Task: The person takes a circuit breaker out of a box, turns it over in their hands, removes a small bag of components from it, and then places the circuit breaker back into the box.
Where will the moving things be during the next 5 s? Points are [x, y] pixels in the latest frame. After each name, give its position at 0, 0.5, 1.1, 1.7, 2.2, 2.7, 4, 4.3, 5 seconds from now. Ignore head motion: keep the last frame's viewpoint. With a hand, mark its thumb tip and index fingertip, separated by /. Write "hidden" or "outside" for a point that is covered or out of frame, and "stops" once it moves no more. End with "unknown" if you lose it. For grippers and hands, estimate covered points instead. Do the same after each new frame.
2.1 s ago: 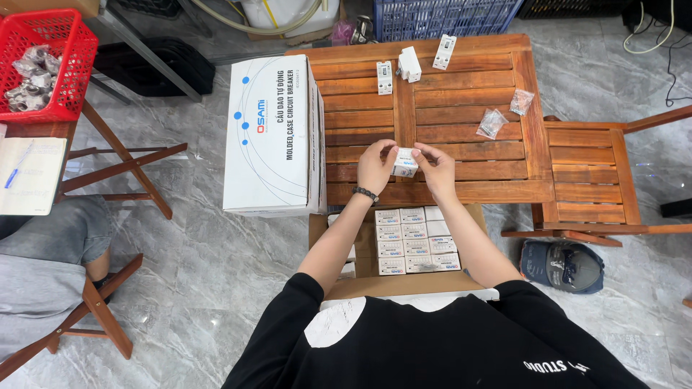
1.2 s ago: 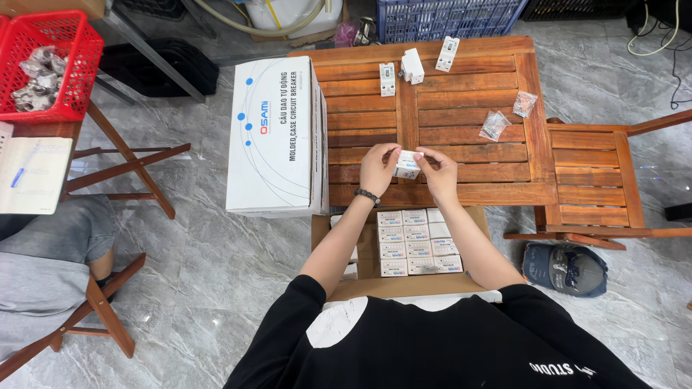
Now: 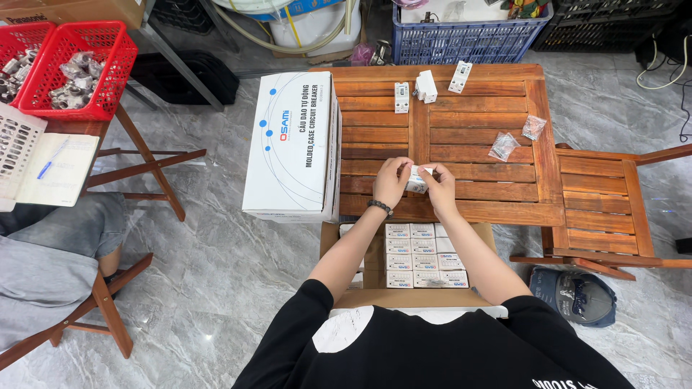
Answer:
small white Osami box: [417, 179] [416, 180] [421, 181] [382, 247] [380, 268] [370, 219] [369, 227] stops
left hand: [410, 164]/[413, 162] [408, 165]/[413, 163] [409, 188]/[423, 165] [383, 253]/[382, 224] [383, 277]/[392, 256] [367, 230]/[365, 206] [364, 234]/[369, 213] stops
right hand: [418, 166]/[419, 164] [421, 166]/[420, 169] [421, 174]/[417, 170] [393, 277]/[392, 263] [396, 288]/[391, 269] [383, 279]/[371, 252] [385, 274]/[377, 249] stops

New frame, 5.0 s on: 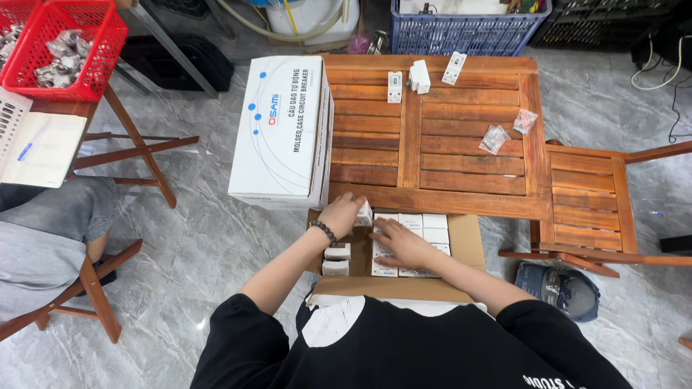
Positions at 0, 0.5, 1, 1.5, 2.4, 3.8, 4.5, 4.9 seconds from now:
small white Osami box with open flap: [331, 217] [331, 217] [331, 217] [331, 217] [337, 221] [424, 141] [410, 163] [410, 163]
left hand: [355, 219]/[363, 200] [357, 221]/[366, 205] [359, 221]/[368, 207] [373, 219]/[370, 218] [340, 229]/[341, 213] [426, 178]/[426, 178] [390, 215]/[381, 180] [384, 199]/[381, 185]
right hand: [373, 260]/[369, 235] [373, 260]/[370, 236] [374, 260]/[369, 236] [374, 261]/[373, 240] [373, 257]/[370, 235] [388, 256]/[378, 233] [395, 246]/[385, 230] [404, 137]/[400, 125]

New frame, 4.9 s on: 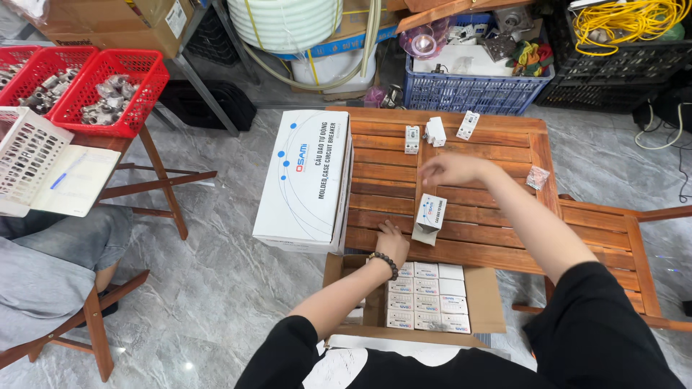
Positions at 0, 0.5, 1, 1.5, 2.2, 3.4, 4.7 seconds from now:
white circuit breaker: [412, 139] [412, 139] [411, 138] [410, 148] [431, 178] [442, 234] [450, 244]
left hand: [398, 243]/[396, 229] [400, 246]/[397, 233] [401, 245]/[397, 232] [402, 247]/[399, 233] [421, 257]/[414, 236] [436, 245]/[434, 213] [444, 254]/[445, 224]
right hand: [422, 186]/[418, 174] [411, 164]/[407, 142] [400, 156]/[402, 140] [402, 156]/[402, 152] [444, 187]/[477, 143] [442, 251]/[453, 214] [454, 227]/[447, 227]

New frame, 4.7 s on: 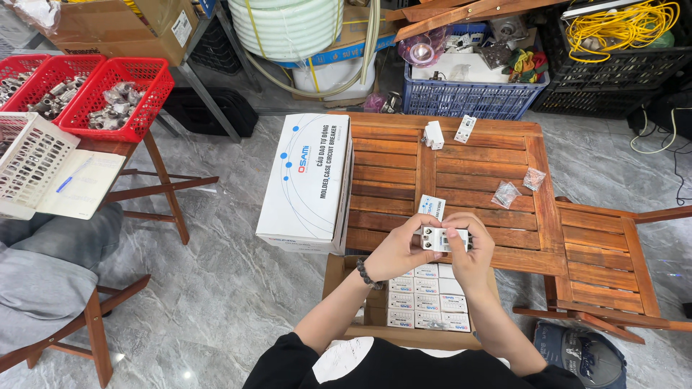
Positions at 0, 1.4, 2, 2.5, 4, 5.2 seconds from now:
left hand: [440, 252]/[441, 223] [424, 231]/[428, 222] [433, 255]/[436, 220] [440, 257]/[447, 227] [434, 244]/[437, 229] [436, 258]/[428, 227]
right hand: [450, 226]/[443, 227] [415, 246]/[425, 229] [470, 256]/[433, 230] [473, 225]/[453, 241] [426, 256]/[423, 229] [466, 229]/[434, 236]

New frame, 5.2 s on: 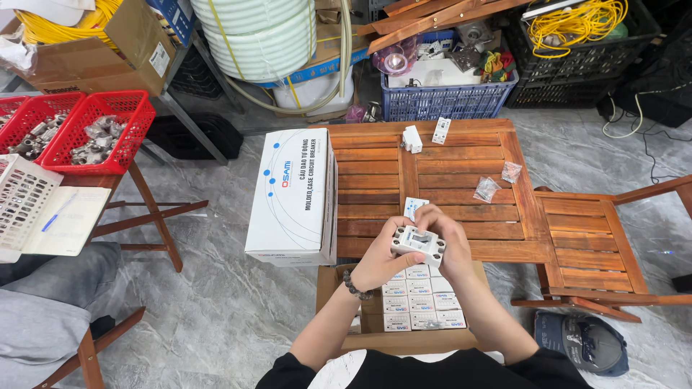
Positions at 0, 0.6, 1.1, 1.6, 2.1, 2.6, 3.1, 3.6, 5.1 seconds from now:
white circuit breaker: [418, 245] [421, 221] [418, 227] [409, 234] [417, 237] [414, 234] [424, 229] [431, 231] [414, 230]
left hand: [423, 257]/[413, 227] [396, 234]/[398, 204] [411, 244]/[399, 203] [411, 248]/[402, 210] [411, 248]/[405, 216] [414, 247]/[408, 216] [412, 252]/[394, 208] [409, 248]/[404, 215] [411, 244]/[404, 216]
right hand: [447, 225]/[420, 236] [438, 237]/[448, 208] [447, 231]/[436, 210] [431, 232]/[417, 215] [435, 245]/[430, 218] [426, 257]/[440, 213] [455, 243]/[447, 214] [469, 228]/[450, 227] [409, 234]/[419, 201]

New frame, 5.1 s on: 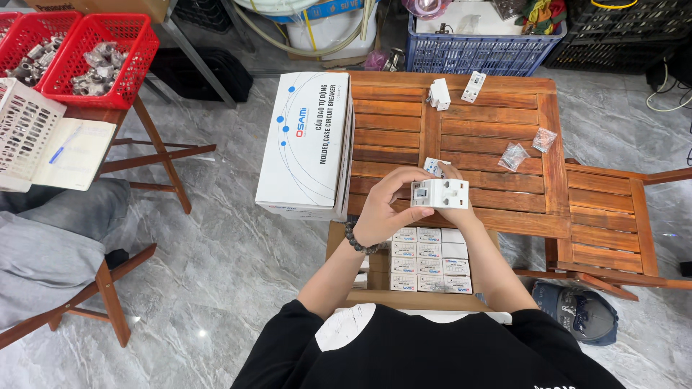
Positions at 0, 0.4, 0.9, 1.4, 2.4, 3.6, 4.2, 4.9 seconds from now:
small white Osami box with open flap: [435, 169] [436, 168] [434, 169] [422, 210] [419, 204] [426, 197] stops
white circuit breaker: [439, 193] [441, 194] [440, 188] [436, 189] [426, 188] [411, 191] stops
left hand: [434, 209]/[430, 178] [434, 209]/[431, 179] [431, 200]/[428, 174] [435, 177]/[441, 176] [429, 182]/[427, 169] [406, 198]/[418, 180] [406, 197]/[416, 175] [410, 203]/[413, 192]
right hand: [424, 196]/[438, 162] [418, 200]/[426, 169] [417, 204]/[419, 177] [428, 208]/[426, 180] [418, 206]/[424, 189] [417, 202]/[425, 188] [417, 200]/[428, 189] [416, 201]/[423, 194]

